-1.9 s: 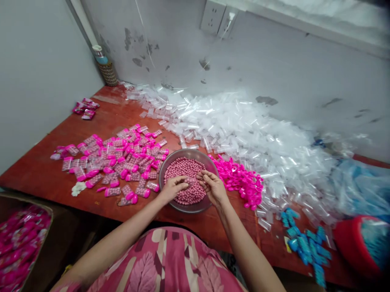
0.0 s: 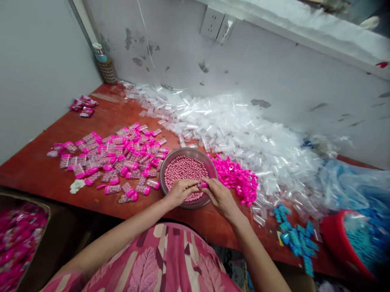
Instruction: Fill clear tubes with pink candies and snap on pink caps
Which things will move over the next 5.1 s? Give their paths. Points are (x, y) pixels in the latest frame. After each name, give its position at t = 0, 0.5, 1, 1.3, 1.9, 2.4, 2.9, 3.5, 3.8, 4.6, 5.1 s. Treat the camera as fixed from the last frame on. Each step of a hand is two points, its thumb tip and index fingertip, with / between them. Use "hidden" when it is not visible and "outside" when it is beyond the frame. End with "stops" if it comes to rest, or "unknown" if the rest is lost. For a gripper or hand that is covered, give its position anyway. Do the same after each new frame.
clear plastic tube: (198, 186) (195, 194) (198, 187) (198, 187) (198, 186) (174, 163) hidden hidden hidden hidden hidden
pink cap: (204, 185) (200, 194) (203, 187) (203, 187) (205, 187) (180, 162) hidden hidden hidden hidden hidden
clear plastic tube: hidden hidden hidden hidden hidden hidden hidden (206, 160) (214, 169) (203, 176) (198, 173)
clear plastic tube: hidden hidden hidden hidden hidden hidden hidden hidden (183, 165) (183, 171) (182, 174)
left hand: (199, 189)/(203, 185) (196, 194)/(200, 196) (200, 189)/(204, 189) (201, 186)/(204, 187) (198, 184)/(203, 183) (173, 163)/(174, 158) (173, 159)/(174, 155) (202, 160)/(203, 155) (190, 165)/(190, 159) (199, 176)/(201, 174) (198, 175)/(200, 174)
right hand: (206, 190)/(201, 179) (201, 198)/(195, 189) (204, 192)/(199, 180) (204, 191)/(200, 180) (209, 179)/(201, 176) (198, 159)/(191, 155) (204, 147)/(207, 143) (214, 162)/(208, 161) (221, 172)/(216, 171) (209, 178)/(208, 179) (203, 175)/(200, 169)

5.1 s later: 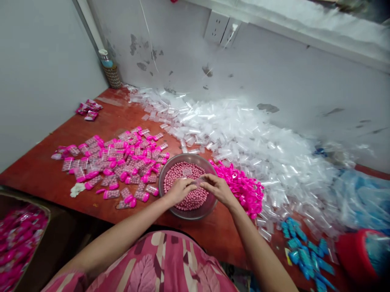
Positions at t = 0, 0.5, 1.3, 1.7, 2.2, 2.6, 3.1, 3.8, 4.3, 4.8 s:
clear plastic tube: (196, 182) (192, 188) (182, 194) (191, 189) (195, 192) (198, 182) (203, 186) (195, 202) (181, 200) (185, 202)
pink cap: hidden hidden hidden hidden hidden hidden (239, 200) (198, 218) (187, 198) (190, 202)
left hand: (197, 186)/(198, 184) (190, 191)/(192, 193) (169, 189)/(170, 183) (189, 192)/(193, 187) (192, 195)/(193, 190) (198, 188)/(198, 185) (202, 183)/(204, 185) (193, 205)/(199, 203) (183, 202)/(189, 198) (186, 204)/(190, 204)
right hand: (202, 186)/(199, 178) (196, 194)/(193, 185) (179, 201)/(176, 191) (193, 196)/(192, 183) (200, 196)/(198, 195) (236, 191)/(234, 193) (238, 194)/(241, 197) (198, 203)/(195, 197) (190, 203)/(188, 193) (190, 207)/(189, 206)

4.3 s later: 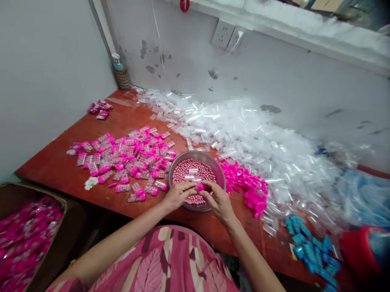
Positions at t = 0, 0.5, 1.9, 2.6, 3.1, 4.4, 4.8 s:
clear plastic tube: (194, 189) (197, 191) (205, 188) (205, 188) (203, 193) hidden hidden
pink cap: (200, 187) (202, 192) (209, 179) (209, 180) (208, 189) hidden hidden
left hand: (197, 190)/(201, 187) (199, 193)/(202, 193) (205, 183)/(206, 183) (206, 184)/(208, 184) (206, 190)/(209, 192) (192, 172)/(193, 167) (199, 181)/(199, 185)
right hand: (202, 192)/(200, 183) (202, 196)/(201, 195) (224, 176)/(218, 178) (223, 177)/(217, 177) (209, 182)/(205, 182) (197, 173)/(198, 173) (199, 183)/(201, 176)

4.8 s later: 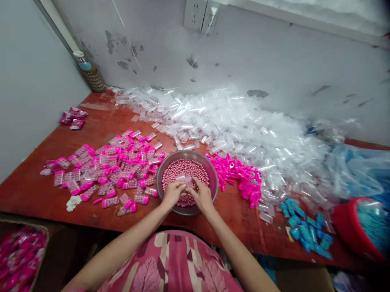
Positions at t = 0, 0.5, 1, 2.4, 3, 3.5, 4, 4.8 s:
clear plastic tube: (185, 182) (187, 185) (181, 188) (173, 184) (182, 178) (186, 173) (190, 173) (199, 186)
pink cap: hidden hidden hidden hidden hidden hidden (218, 163) (206, 185)
left hand: (187, 185)/(188, 188) (172, 190)/(173, 187) (177, 192)/(180, 183) (171, 187)/(173, 181) (174, 180)/(176, 176) (181, 173)/(183, 171) (189, 172)/(190, 170) (201, 188)/(206, 181)
right hand: (188, 187)/(190, 179) (188, 190)/(187, 192) (181, 199)/(178, 186) (188, 182)/(186, 178) (204, 150)/(202, 149) (210, 153)/(209, 154) (217, 164)/(217, 162) (209, 190)/(203, 180)

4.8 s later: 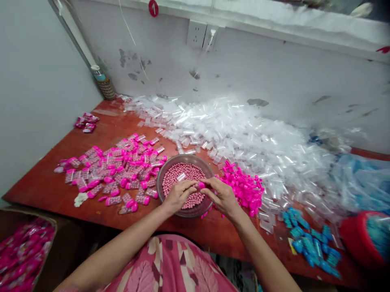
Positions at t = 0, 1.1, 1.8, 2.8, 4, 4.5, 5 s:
clear plastic tube: (195, 187) (164, 188) (151, 157) hidden hidden hidden hidden
pink cap: (201, 186) (171, 189) (157, 156) hidden hidden hidden hidden
left hand: (197, 188)/(202, 183) (166, 188)/(174, 185) (151, 158)/(153, 155) (179, 174)/(180, 176) (168, 184)/(172, 183) (174, 175)/(178, 167) (178, 183)/(184, 182)
right hand: (203, 190)/(199, 181) (172, 185)/(169, 179) (195, 151)/(194, 151) (188, 180)/(190, 179) (184, 176)/(183, 174) (179, 177)/(181, 168) (184, 187)/(183, 184)

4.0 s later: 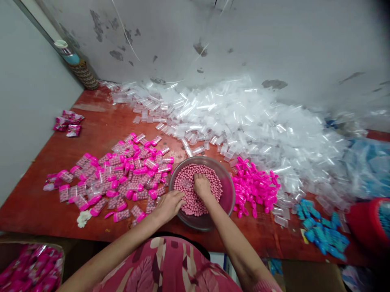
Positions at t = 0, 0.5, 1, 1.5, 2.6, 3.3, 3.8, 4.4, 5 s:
clear plastic tube: (188, 186) (195, 186) (204, 204) (199, 201) (228, 228) (216, 223) (212, 213) (214, 215) (166, 175)
pink cap: hidden hidden hidden (240, 208) (240, 224) (223, 222) (223, 214) (224, 216) (174, 171)
left hand: (185, 201)/(188, 197) (191, 191)/(193, 178) (202, 206)/(205, 200) (203, 207)/(201, 203) (230, 232)/(233, 229) (221, 226)/(225, 221) (215, 213)/(219, 203) (218, 215)/(224, 208) (169, 176)/(169, 168)
right hand: (197, 181)/(195, 178) (197, 193)/(197, 179) (209, 211)/(206, 205) (241, 210)/(239, 204) (241, 230)/(240, 219) (224, 230)/(222, 222) (235, 223)/(229, 211) (229, 213)/(220, 206) (212, 158)/(206, 156)

